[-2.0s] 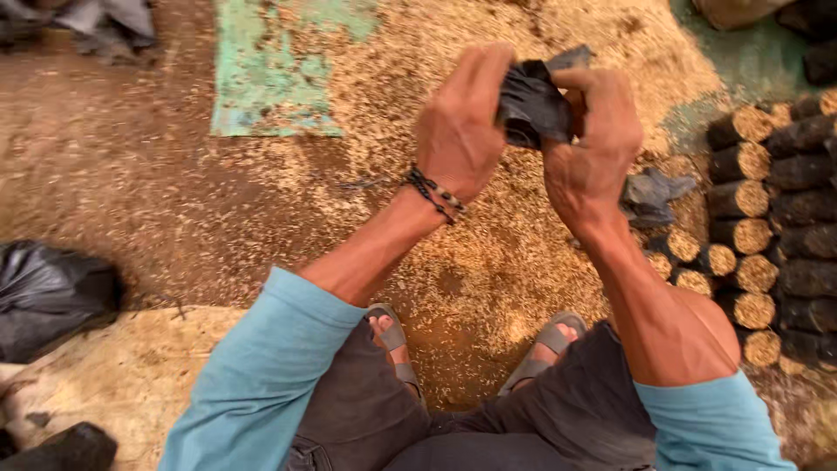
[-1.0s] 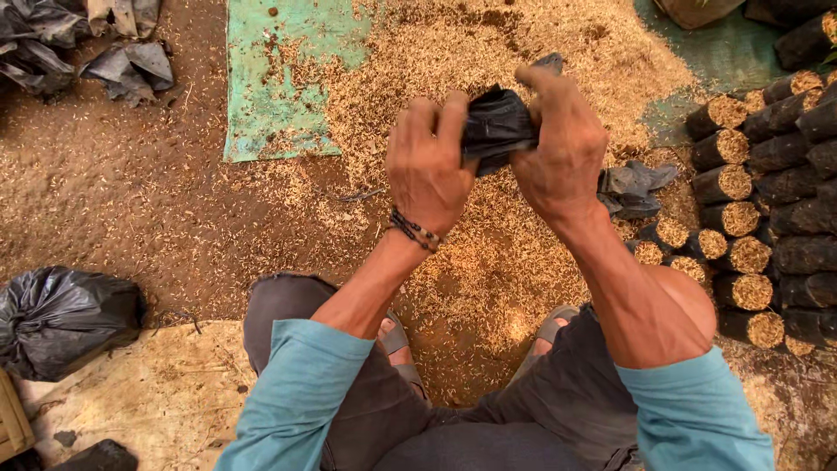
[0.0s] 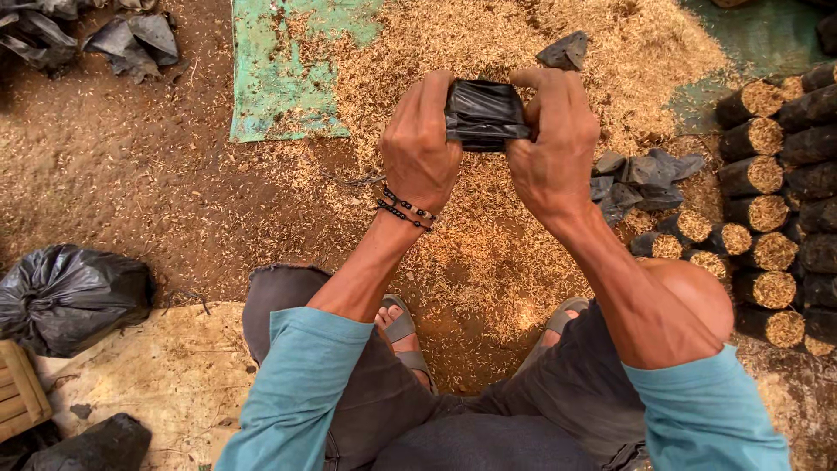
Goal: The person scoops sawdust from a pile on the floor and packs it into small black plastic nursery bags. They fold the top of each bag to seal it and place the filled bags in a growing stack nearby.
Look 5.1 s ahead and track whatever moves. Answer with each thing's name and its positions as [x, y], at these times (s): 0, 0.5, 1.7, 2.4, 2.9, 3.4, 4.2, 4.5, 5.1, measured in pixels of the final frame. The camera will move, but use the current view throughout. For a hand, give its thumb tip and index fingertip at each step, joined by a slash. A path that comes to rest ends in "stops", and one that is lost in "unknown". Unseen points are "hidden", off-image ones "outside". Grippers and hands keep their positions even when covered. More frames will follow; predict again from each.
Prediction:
small black plastic nursery bag: [485, 114] [493, 113] [368, 113] [382, 115] [396, 119] [411, 127] [423, 138] [423, 139] [391, 129]
left hand: [452, 100]/[450, 80] [460, 97]/[457, 72] [339, 102]/[324, 90] [351, 100]/[343, 97] [360, 111]/[350, 84] [375, 114]/[368, 93] [384, 119]/[379, 109] [385, 120]/[378, 109] [345, 117]/[341, 104]
right hand: [530, 110]/[521, 80] [528, 103]/[524, 62] [500, 160]/[519, 127] [486, 199]/[506, 158] [516, 165]/[518, 156] [530, 200]/[526, 193] [518, 207]/[517, 192] [518, 205]/[515, 200] [461, 149]/[464, 136]

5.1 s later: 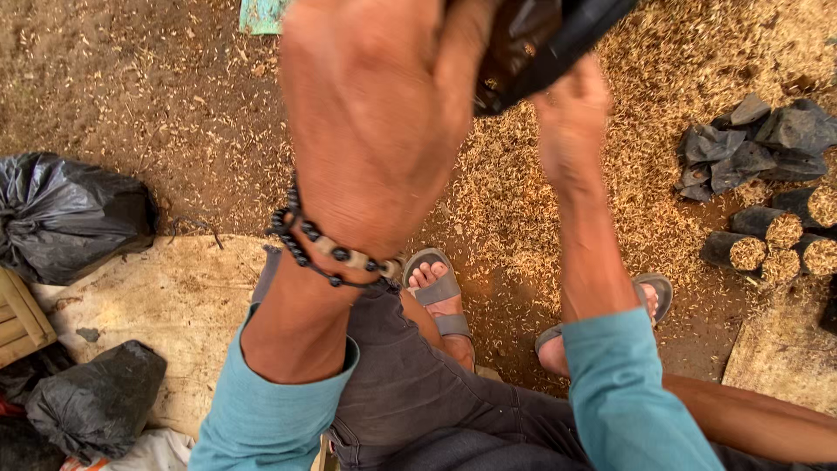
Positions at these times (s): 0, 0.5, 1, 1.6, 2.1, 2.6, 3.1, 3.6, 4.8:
small black plastic nursery bag: [543, 39] outside outside outside [559, 16] [434, 108] [376, 151] [489, 181] [489, 202]
left hand: [464, 6]/outside outside outside outside outside unknown
right hand: [542, 71]/[548, 52] [385, 147]/[379, 132] [396, 112]/[409, 86] [600, 70]/[582, 91] [551, 105]/[546, 110] [524, 131]/[529, 98] [499, 155]/[484, 118] [560, 145]/[565, 108] [506, 215]/[496, 184]

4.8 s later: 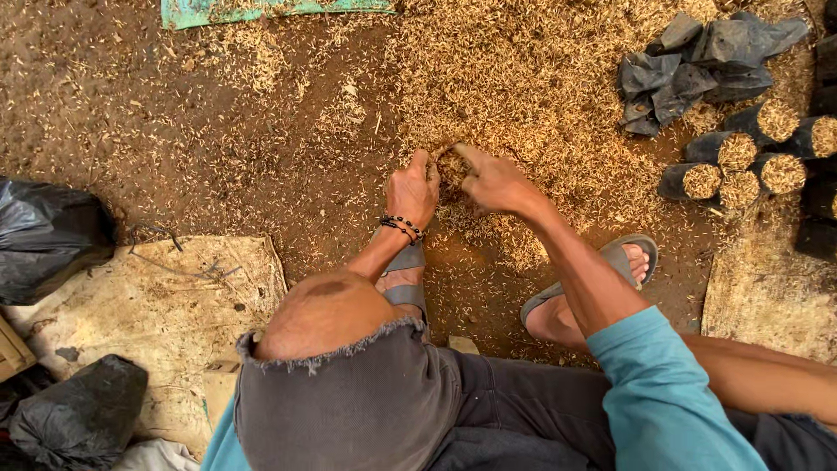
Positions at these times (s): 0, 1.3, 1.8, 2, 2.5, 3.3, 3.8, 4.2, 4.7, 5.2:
small black plastic nursery bag: [451, 175] [447, 184] [449, 178] [451, 187] [449, 178] [449, 194] [447, 196] [447, 196] [459, 193] [452, 200]
left hand: [430, 166]/[426, 171] [426, 166]/[428, 160] [424, 171]/[429, 150] [428, 171]/[432, 162] [429, 171]/[424, 168] [432, 178]/[427, 176] [362, 118]/[366, 116] [430, 180]/[413, 152] [443, 175]/[445, 179] [436, 181]/[437, 193]
right hand: [468, 186]/[455, 157] [461, 184]/[448, 169] [481, 166]/[468, 166] [465, 180]/[471, 176] [467, 180]/[467, 170] [478, 143]/[465, 133] [466, 141]/[467, 125] [482, 195]/[484, 169] [468, 169]/[469, 181] [471, 194]/[454, 197]

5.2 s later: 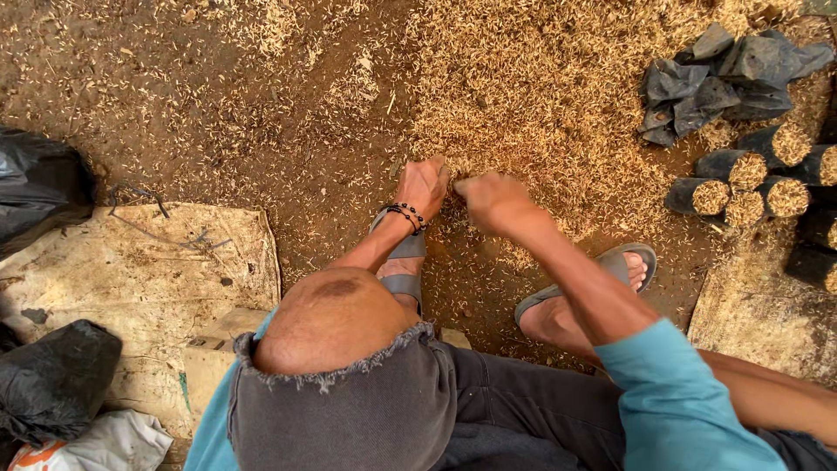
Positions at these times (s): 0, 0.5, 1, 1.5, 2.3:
right hand: [475, 185]/[457, 186] [462, 169]/[466, 165] [463, 177]/[465, 171] [460, 174]/[459, 167] [454, 176]/[464, 170]

